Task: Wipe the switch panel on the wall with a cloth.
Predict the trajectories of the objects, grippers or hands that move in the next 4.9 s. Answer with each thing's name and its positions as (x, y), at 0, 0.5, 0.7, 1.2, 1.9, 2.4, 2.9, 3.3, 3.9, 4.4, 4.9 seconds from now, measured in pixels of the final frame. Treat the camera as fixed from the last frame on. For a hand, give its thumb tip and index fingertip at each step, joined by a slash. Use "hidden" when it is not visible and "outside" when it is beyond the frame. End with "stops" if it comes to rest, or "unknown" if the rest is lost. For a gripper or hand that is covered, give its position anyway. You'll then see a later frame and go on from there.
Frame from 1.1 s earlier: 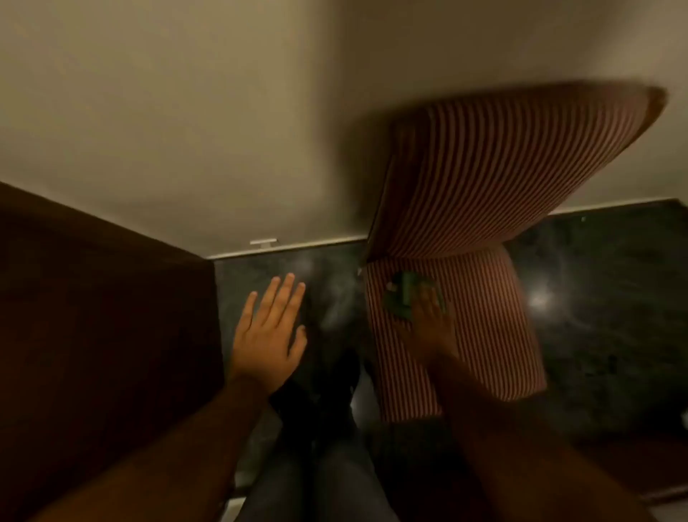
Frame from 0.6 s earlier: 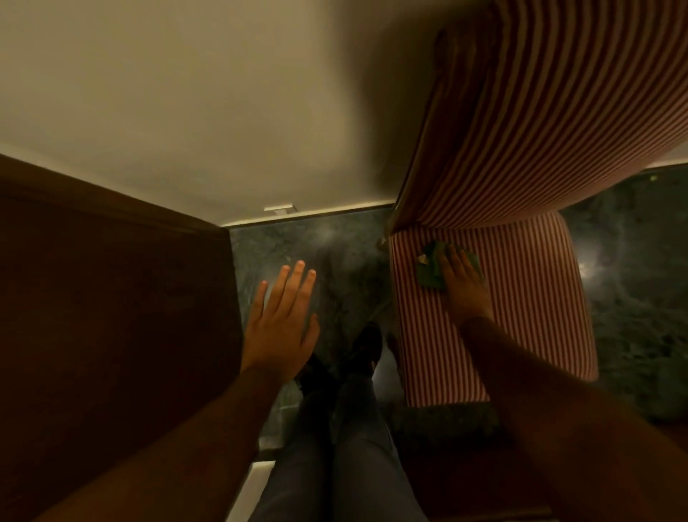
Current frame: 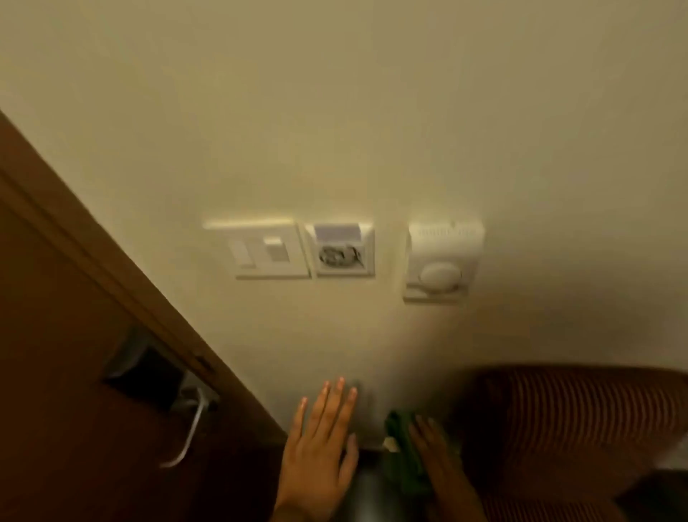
green folded cloth: (409, 452) (353, 325) (346, 312) (338, 301) (352, 299) (347, 296) (337, 293) (350, 291) (319, 291) (324, 287) (316, 287)
left hand: (348, 437)/(347, 381) (281, 206)/(253, 125) (267, 146)/(237, 53) (274, 141)/(249, 60) (274, 138)/(246, 62) (271, 134)/(247, 55) (268, 134)/(242, 53) (270, 134)/(242, 58) (272, 135)/(232, 58) stops
right hand: (425, 446)/(414, 409) (344, 353)/(344, 297) (341, 337)/(332, 285) (340, 313)/(328, 282) (342, 307)/(349, 275) (340, 305)/(343, 271) (334, 306)/(328, 268) (339, 298)/(348, 264) (315, 302)/(307, 263) (318, 295)/(315, 263) (304, 303)/(297, 262)

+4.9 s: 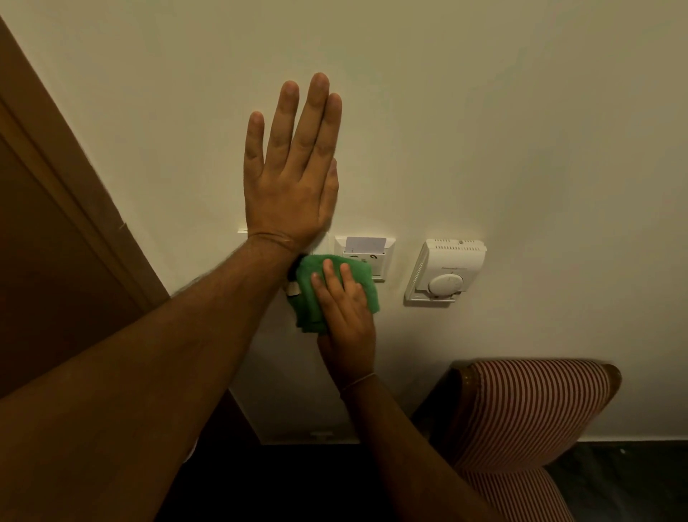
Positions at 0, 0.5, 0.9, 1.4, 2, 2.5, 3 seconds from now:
green folded cloth: (333, 292) (337, 285) (345, 285) (336, 290) (331, 299) (383, 326) (462, 519)
left hand: (322, 157)/(316, 97) (324, 156)/(322, 98) (323, 155)/(322, 100) (318, 152)/(313, 92) (321, 156)/(320, 99) (332, 205)/(318, 142) (397, 510)/(383, 471)
right hand: (320, 306)/(323, 269) (326, 299)/(330, 263) (340, 297)/(338, 263) (328, 299)/(327, 268) (321, 311)/(322, 281) (376, 343)/(373, 305) outside/(460, 507)

